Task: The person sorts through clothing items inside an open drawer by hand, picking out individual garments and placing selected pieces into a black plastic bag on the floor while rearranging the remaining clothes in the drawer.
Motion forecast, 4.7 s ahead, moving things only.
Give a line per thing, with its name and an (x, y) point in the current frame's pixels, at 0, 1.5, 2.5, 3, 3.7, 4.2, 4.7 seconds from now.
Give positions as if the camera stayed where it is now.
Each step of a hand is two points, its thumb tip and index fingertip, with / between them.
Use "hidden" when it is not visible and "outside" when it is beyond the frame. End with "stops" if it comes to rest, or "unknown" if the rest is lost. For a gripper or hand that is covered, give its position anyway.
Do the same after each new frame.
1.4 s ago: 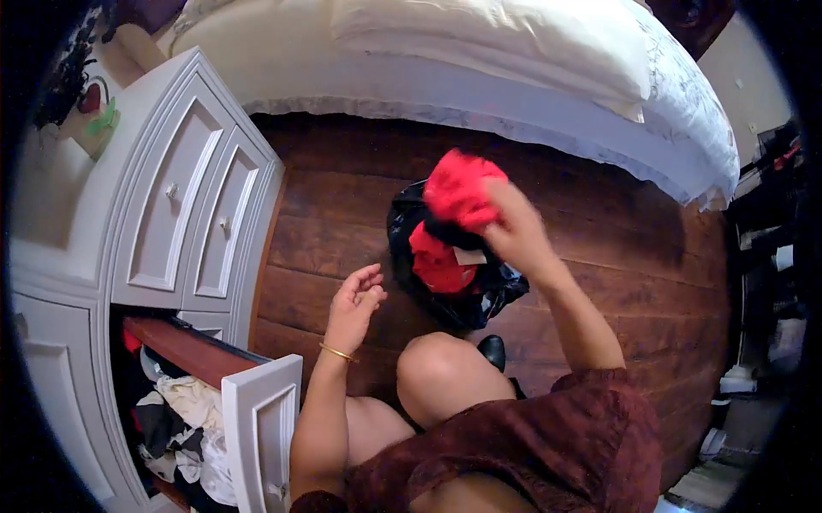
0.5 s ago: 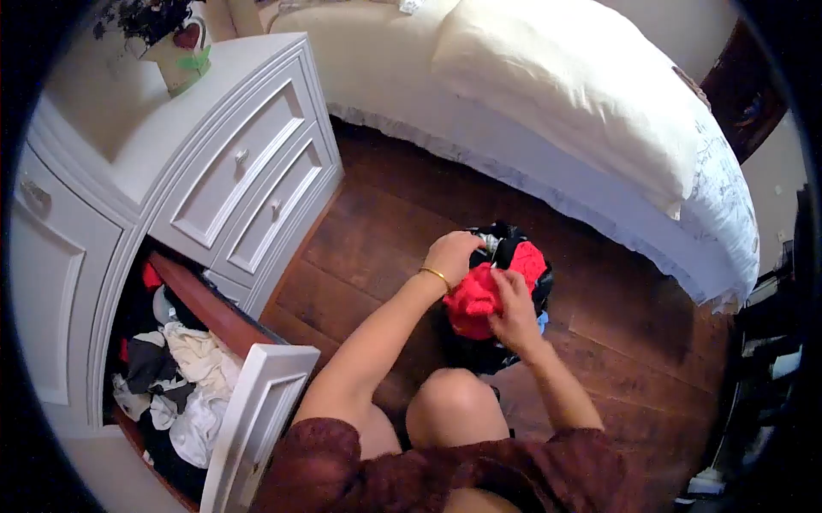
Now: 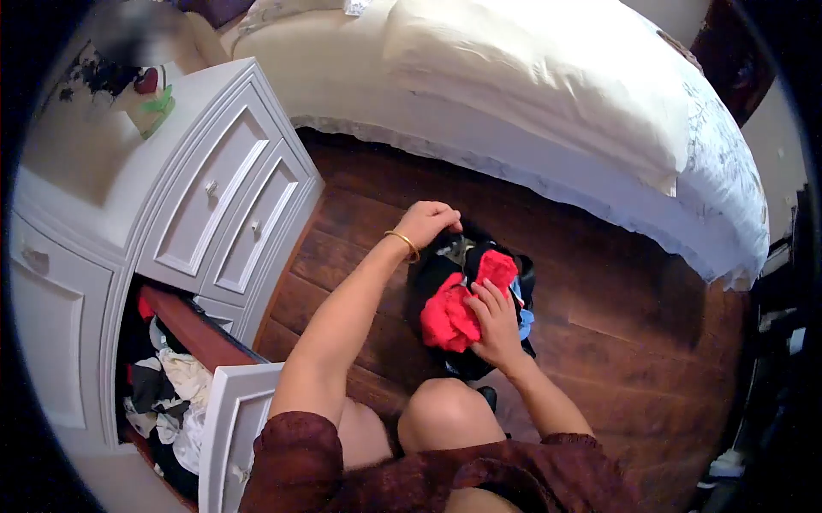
black plastic bag: (469, 298) (471, 303) (313, 402) stops
crumpled red garment: (450, 315) (459, 295) (393, 356) (393, 356) (393, 356) hidden hidden
beige bra: hidden hidden (133, 367) (133, 367) (139, 378) (100, 400) (79, 397)
dark grey underwear with pale gusset: (152, 387) (152, 387) (152, 387) (179, 424) (129, 439) stops
cream garment: (187, 377) (187, 377) (187, 377) (191, 392) (177, 411) stops
left hand: (459, 215)/(457, 227) (476, 329)/(505, 316) (143, 401)/(131, 379) (189, 431)/(185, 417) (142, 367)/(137, 344) (89, 387)/(88, 375) (67, 388)/(53, 366)
right hand: (474, 337)/(468, 301) (486, 381)/(484, 372) (163, 368)/(158, 357) (228, 406)/(231, 397) (191, 395)/(176, 389) (175, 370)/(162, 360) (116, 350)/(122, 353)

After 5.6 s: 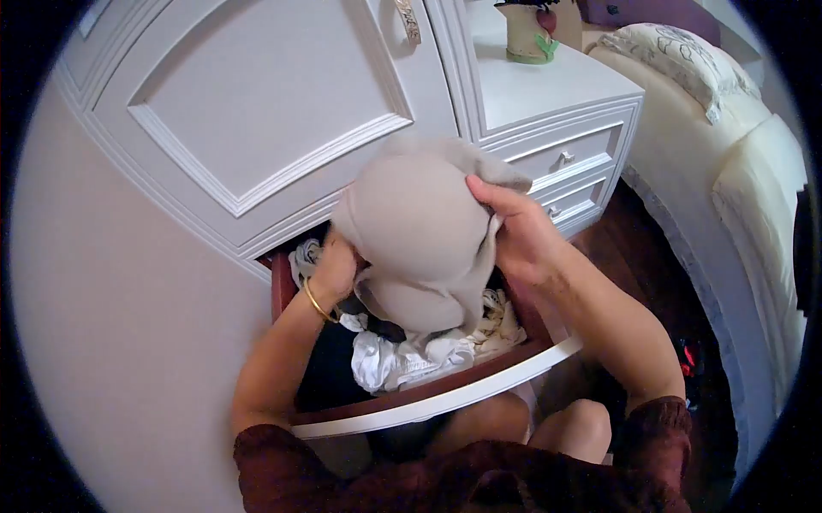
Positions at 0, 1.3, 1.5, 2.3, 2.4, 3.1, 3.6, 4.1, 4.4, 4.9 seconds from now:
beige bra: (417, 231) (461, 290) (462, 299) (469, 301) stops
light grey underwear: (304, 260) (304, 260) (304, 260) (313, 255) (305, 246) (342, 328) stops
red underwear: (342, 236) (342, 236) (342, 236) hidden hidden (342, 234) (276, 264) (343, 234) (369, 219) (451, 157)
left hand: (371, 211)/(368, 180) (451, 323)/(458, 307) (396, 308)/(397, 302) (215, 181)/(243, 171) (228, 176)/(259, 166) (359, 243)/(355, 227) (220, 189)/(232, 187) (276, 145)/(317, 135) (306, 128)/(347, 124) (331, 115)/(344, 129)
right hand: (475, 174)/(445, 175) (437, 299)/(429, 263) (440, 337)/(440, 297) (386, 244)/(373, 223) (383, 209)/(356, 220) (443, 339)/(445, 302) (443, 324)/(442, 297) (436, 276)/(406, 192) (431, 229)/(423, 145) (490, 56)/(467, 61)

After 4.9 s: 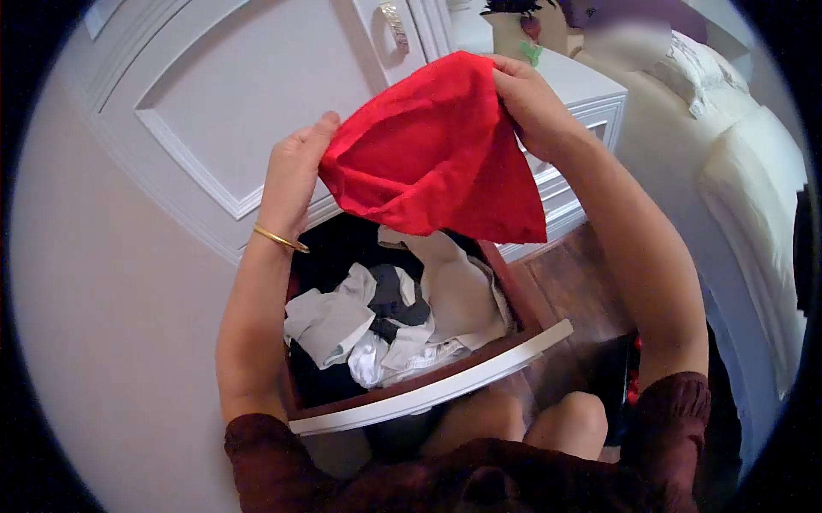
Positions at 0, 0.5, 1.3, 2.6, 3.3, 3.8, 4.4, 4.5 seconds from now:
red underwear: (437, 154) (550, 141) (634, 190) (657, 370) hidden hidden (673, 351) (673, 351)
black underwear with yellow logo: hidden hidden hidden hidden hidden (382, 234) (376, 194) (357, 188)
left hand: (329, 119)/(341, 132) (485, 173)/(475, 135) (547, 127)/(551, 126) (523, 238)/(533, 223) (407, 250)/(407, 228) (393, 238)/(379, 216) (343, 196)/(348, 170) (327, 172)/(331, 155)
right hand: (470, 63)/(450, 68) (541, 46)/(509, 62) (681, 152)/(662, 150) (647, 413)/(652, 379) (452, 322)/(436, 296) (447, 342)/(444, 315) (445, 335)/(442, 307) (445, 327)/(441, 303)

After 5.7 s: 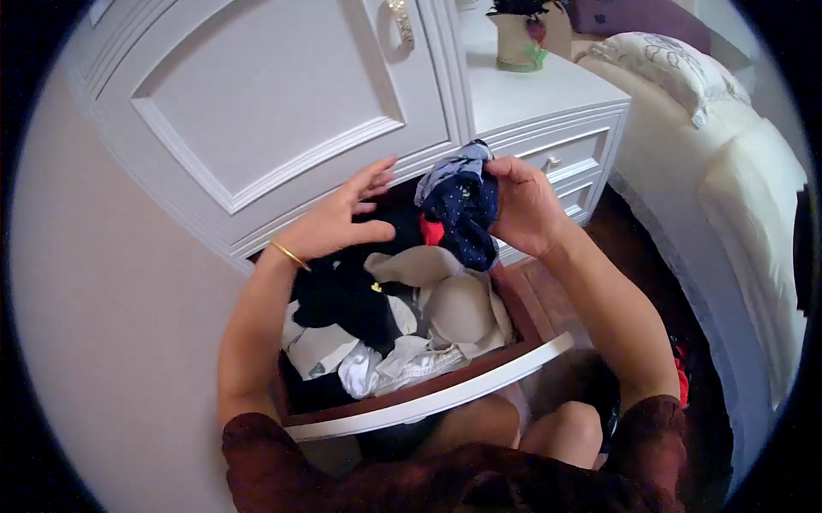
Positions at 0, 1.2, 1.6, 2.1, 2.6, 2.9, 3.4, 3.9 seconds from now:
black underwear with yellow logo: (347, 298) (391, 301) (332, 277) (354, 195) (408, 180) (426, 211) (387, 198) (538, 214)
blue patterned underwear: (460, 203) (669, 405) stops
left hand: (393, 228)/(394, 168) (396, 272)/(409, 237) (310, 237)/(320, 228) (325, 154)/(329, 144) (319, 189)/(320, 190) (318, 166)/(350, 141) (284, 90)/(367, 82) (286, 137)/(296, 106)
right hand: (489, 159)/(452, 167) (667, 415)/(665, 397) (618, 273)/(603, 253) (407, 230)/(402, 190) (525, 133)/(530, 128) (503, 146)/(491, 128) (471, 125)/(445, 132) (533, 98)/(518, 112)

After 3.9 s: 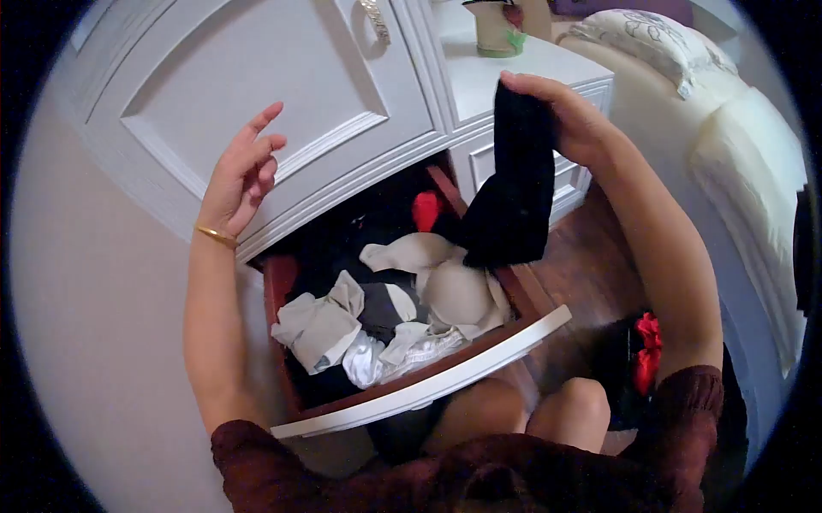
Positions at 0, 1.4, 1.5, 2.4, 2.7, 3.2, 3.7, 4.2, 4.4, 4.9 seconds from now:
black underwear with yellow logo: (514, 186) (717, 309) (697, 342) (663, 363) stops
black underwear with red print: hidden hidden hidden (363, 231) (349, 216) (344, 151) (418, 168) (420, 195) (418, 195) (448, 178)
plain black underwear: hidden hidden hidden hidden (323, 249) (290, 176) (275, 168) (369, 301) stops
left hand: (273, 139)/(281, 109) (562, 184)/(574, 175) (543, 187)/(555, 175) (353, 253)/(350, 231) (341, 235)/(338, 215) (297, 180)/(309, 149) (240, 162)/(276, 149) (387, 210)/(394, 170) (350, 167)/(362, 159) (386, 216)/(392, 209)
right hand: (506, 79)/(493, 94) (736, 305)/(732, 288) (713, 335)/(708, 315) (566, 266)/(547, 237) (424, 264)/(396, 242) (381, 222)/(382, 153) (428, 160)/(410, 151) (433, 161)/(409, 171) (467, 152)/(452, 152) (556, 118)/(549, 122)

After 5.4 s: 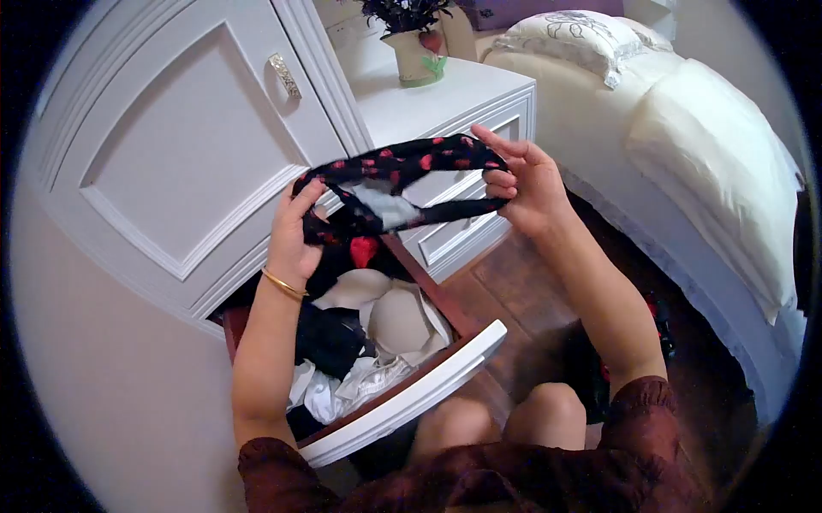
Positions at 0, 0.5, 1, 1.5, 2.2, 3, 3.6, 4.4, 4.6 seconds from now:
black underwear with red print: (398, 182) (469, 187) (486, 203) (531, 233) (624, 333) stops
black camisole: hidden hidden hidden hidden hidden (302, 281) (182, 229) (257, 225) (274, 209)
left hand: (317, 186)/(314, 182) (365, 209)/(368, 180) (406, 193)/(409, 201) (535, 183)/(535, 200) (400, 241)/(408, 231) (302, 294)/(302, 267) (112, 240)/(126, 207) (173, 216)/(161, 190) (162, 210)/(167, 190)
right hand: (508, 146)/(479, 128) (580, 169)/(578, 137) (594, 168)/(584, 152) (633, 250)/(629, 248) (677, 319)/(679, 315) (652, 318)/(644, 298) (412, 251)/(394, 235) (396, 176)/(380, 175) (438, 119)/(421, 115)

